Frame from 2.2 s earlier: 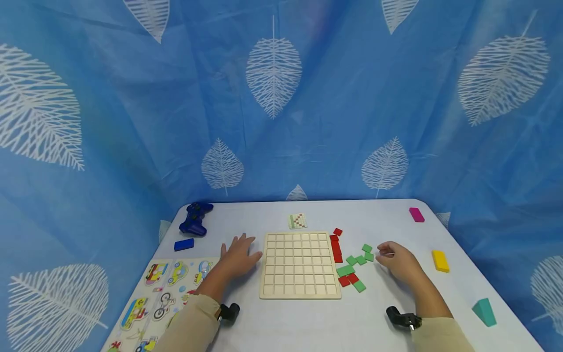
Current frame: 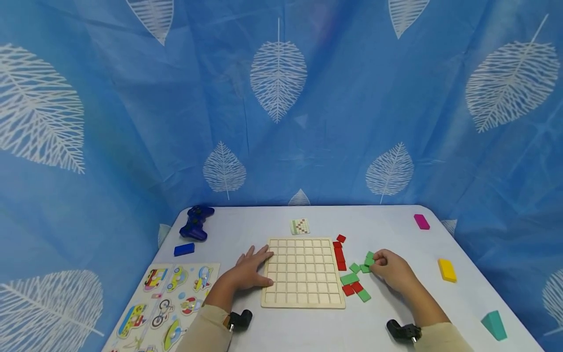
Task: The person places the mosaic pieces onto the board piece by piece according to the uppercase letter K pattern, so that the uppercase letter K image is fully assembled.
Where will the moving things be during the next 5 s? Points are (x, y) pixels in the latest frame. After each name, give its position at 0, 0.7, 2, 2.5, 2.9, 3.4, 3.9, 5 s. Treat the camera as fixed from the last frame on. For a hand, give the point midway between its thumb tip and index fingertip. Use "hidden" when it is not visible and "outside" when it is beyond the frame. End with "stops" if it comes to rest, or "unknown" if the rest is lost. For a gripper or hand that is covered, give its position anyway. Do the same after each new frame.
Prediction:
green square mosaic tile: (369, 262) (340, 252) (283, 240) stops
right hand: (375, 264) (344, 255) (286, 242) (284, 242) (285, 243) (285, 243) (310, 239) (378, 259)

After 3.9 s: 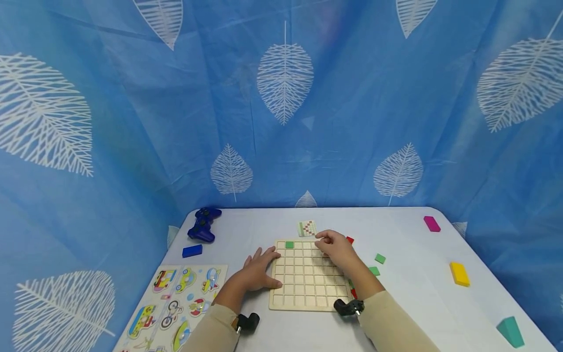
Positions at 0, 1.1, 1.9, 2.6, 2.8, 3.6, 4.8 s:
green square mosaic tile: (380, 258) (380, 258) (378, 259) (365, 253) (354, 251) (309, 250) (289, 253)
right hand: (318, 241) (387, 262) (385, 263) (369, 257) (357, 255) (312, 253) (293, 254)

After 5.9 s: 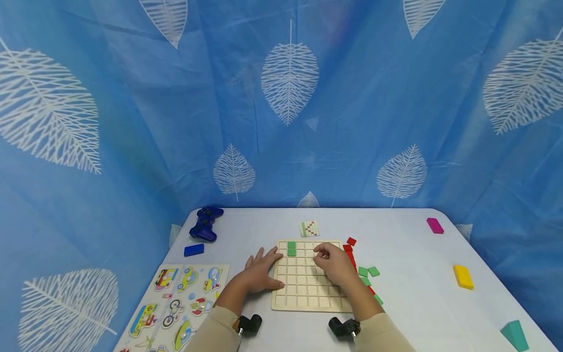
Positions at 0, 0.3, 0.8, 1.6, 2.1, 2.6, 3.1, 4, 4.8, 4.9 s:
green square mosaic tile: (373, 271) (373, 271) (373, 271) (374, 271) (371, 272) (374, 270) (366, 261) (324, 258) (292, 260) (292, 260)
right hand: (316, 256) (340, 257) (377, 266) (379, 274) (375, 275) (377, 273) (368, 266) (325, 262) (295, 263) (294, 263)

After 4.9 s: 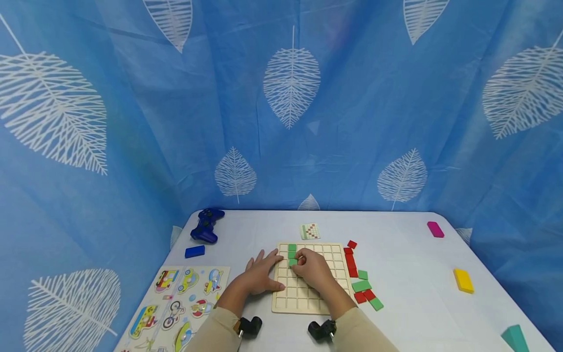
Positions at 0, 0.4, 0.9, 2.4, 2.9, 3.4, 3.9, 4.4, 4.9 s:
right hand: (295, 265) (294, 265) (294, 265) (356, 265) (370, 277) (368, 277) (370, 274) stops

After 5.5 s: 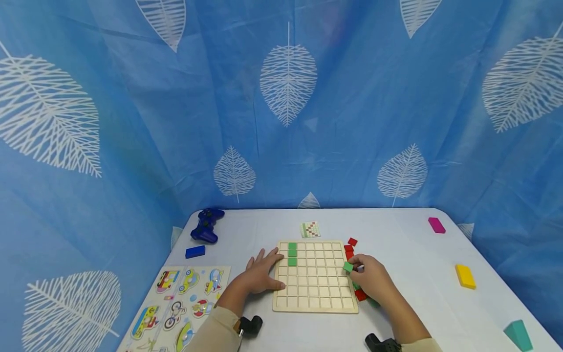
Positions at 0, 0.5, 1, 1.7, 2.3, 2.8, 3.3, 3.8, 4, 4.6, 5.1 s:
green square mosaic tile: (348, 267) (317, 269) (295, 272) stops
right hand: (352, 271) (322, 273) (297, 275) (297, 274) (295, 272) (296, 273) (297, 273) (332, 271) (343, 275) (362, 282) (369, 281)

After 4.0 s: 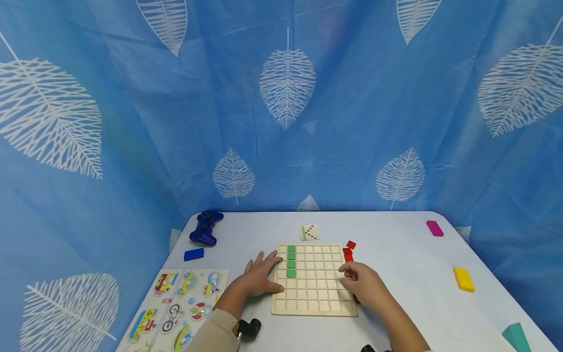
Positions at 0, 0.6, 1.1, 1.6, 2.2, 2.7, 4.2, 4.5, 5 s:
green square mosaic tile: (356, 286) (357, 285) (364, 283) (363, 282) (365, 283) (364, 284) (295, 283) stops
right hand: (342, 277) (361, 285) (367, 284) (365, 283) (367, 284) (370, 283) (298, 279) stops

